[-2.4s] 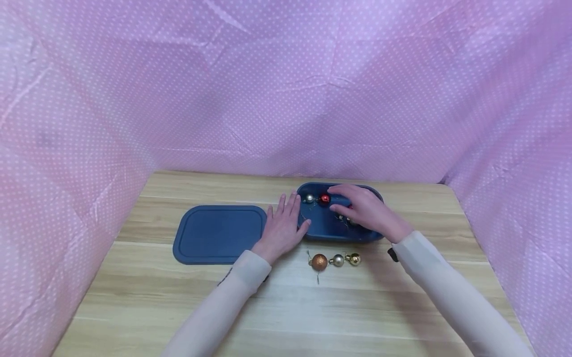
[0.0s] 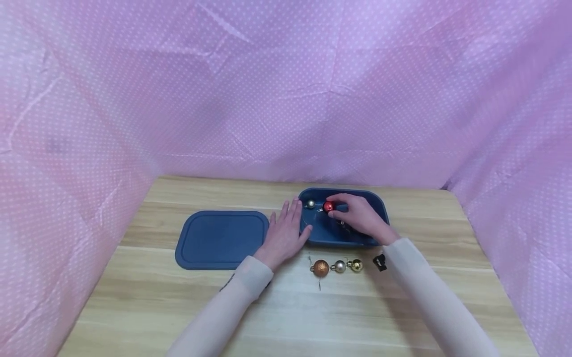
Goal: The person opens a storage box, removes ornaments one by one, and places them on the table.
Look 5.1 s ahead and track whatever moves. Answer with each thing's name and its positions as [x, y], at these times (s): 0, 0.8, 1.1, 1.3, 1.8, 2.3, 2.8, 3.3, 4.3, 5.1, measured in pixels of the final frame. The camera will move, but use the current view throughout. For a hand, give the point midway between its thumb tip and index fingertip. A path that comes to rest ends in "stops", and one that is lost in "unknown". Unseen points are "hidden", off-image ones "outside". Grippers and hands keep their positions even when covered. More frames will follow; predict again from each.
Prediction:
shiny red ball ornament: [329, 206] [350, 218] [364, 226] [376, 234] [385, 253] [382, 263] [377, 263] [377, 264] [376, 257] [376, 257]
right hand: [327, 207] [350, 219] [365, 228] [376, 235] [385, 256] [381, 265] [378, 265] [376, 265] [393, 246] [357, 208]

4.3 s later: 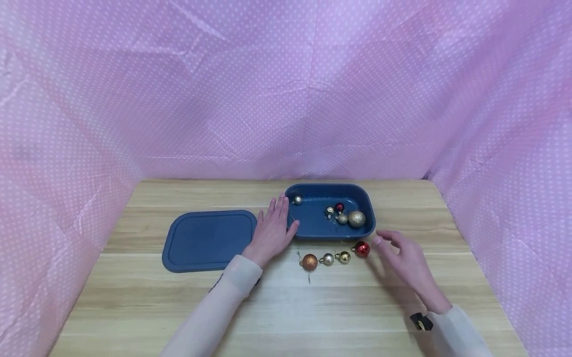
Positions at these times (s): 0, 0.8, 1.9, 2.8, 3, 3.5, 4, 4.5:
right hand: [377, 237] [340, 202] [300, 197] [296, 203] [295, 204] [295, 207] [296, 205] [305, 200]

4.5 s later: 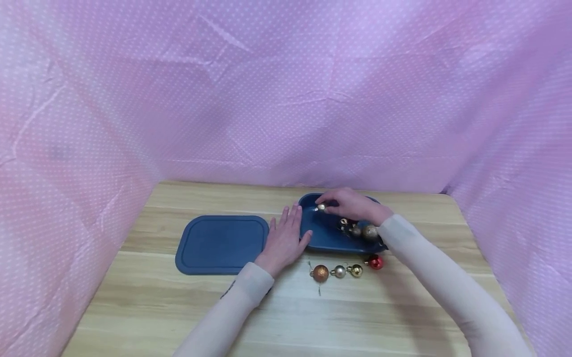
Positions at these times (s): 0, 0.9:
matte champagne ball ornament: [322, 207] [345, 223]
right hand: [319, 208] [344, 225]

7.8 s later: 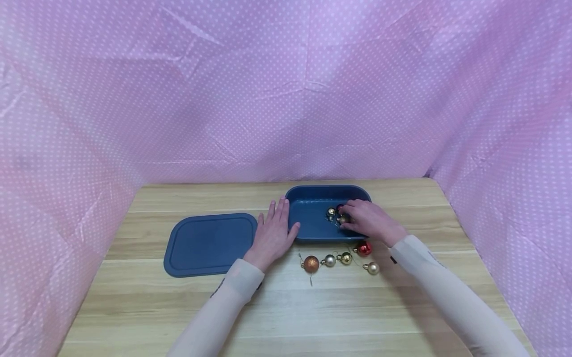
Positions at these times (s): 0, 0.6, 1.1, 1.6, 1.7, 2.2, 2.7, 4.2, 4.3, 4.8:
small glitter gold ball ornament: [344, 219] [343, 220] [341, 218] [345, 215] [346, 215] [354, 215] [365, 219] [390, 242] [391, 245] [389, 252]
right hand: [340, 222] [339, 222] [338, 218] [343, 216] [344, 216] [353, 218] [364, 221] [392, 245] [391, 247] [389, 254]

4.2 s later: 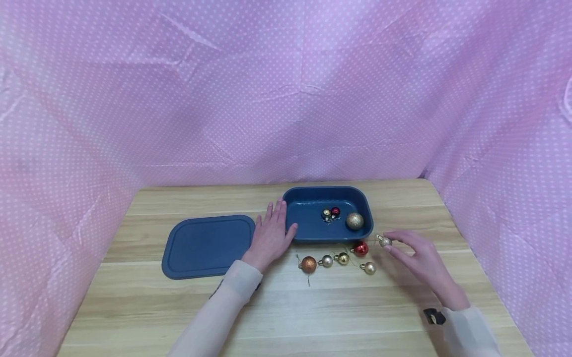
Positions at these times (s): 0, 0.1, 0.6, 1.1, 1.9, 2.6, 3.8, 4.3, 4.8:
small glitter gold ball ornament: [385, 241] [386, 244] [384, 251] [383, 257] [377, 257] stops
right hand: [387, 245] [387, 246] [385, 254] [384, 260] [384, 259] [384, 240] [338, 216] [330, 207] [328, 204]

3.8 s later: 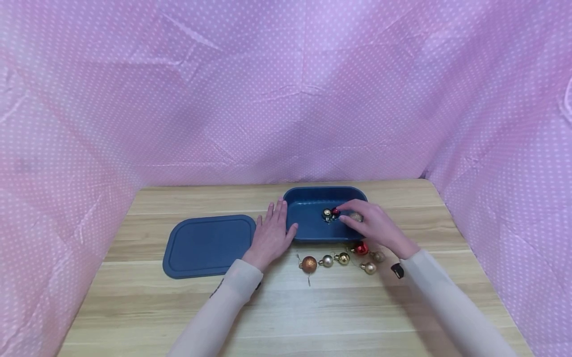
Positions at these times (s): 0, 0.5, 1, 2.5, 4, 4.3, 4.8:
small shiny gold ball ornament: [326, 213] [326, 213] [326, 213] [327, 212] [335, 200] [342, 202] [352, 204]
right hand: [338, 216] [330, 207] [328, 204] [324, 213] [334, 201] [340, 201] [353, 204]

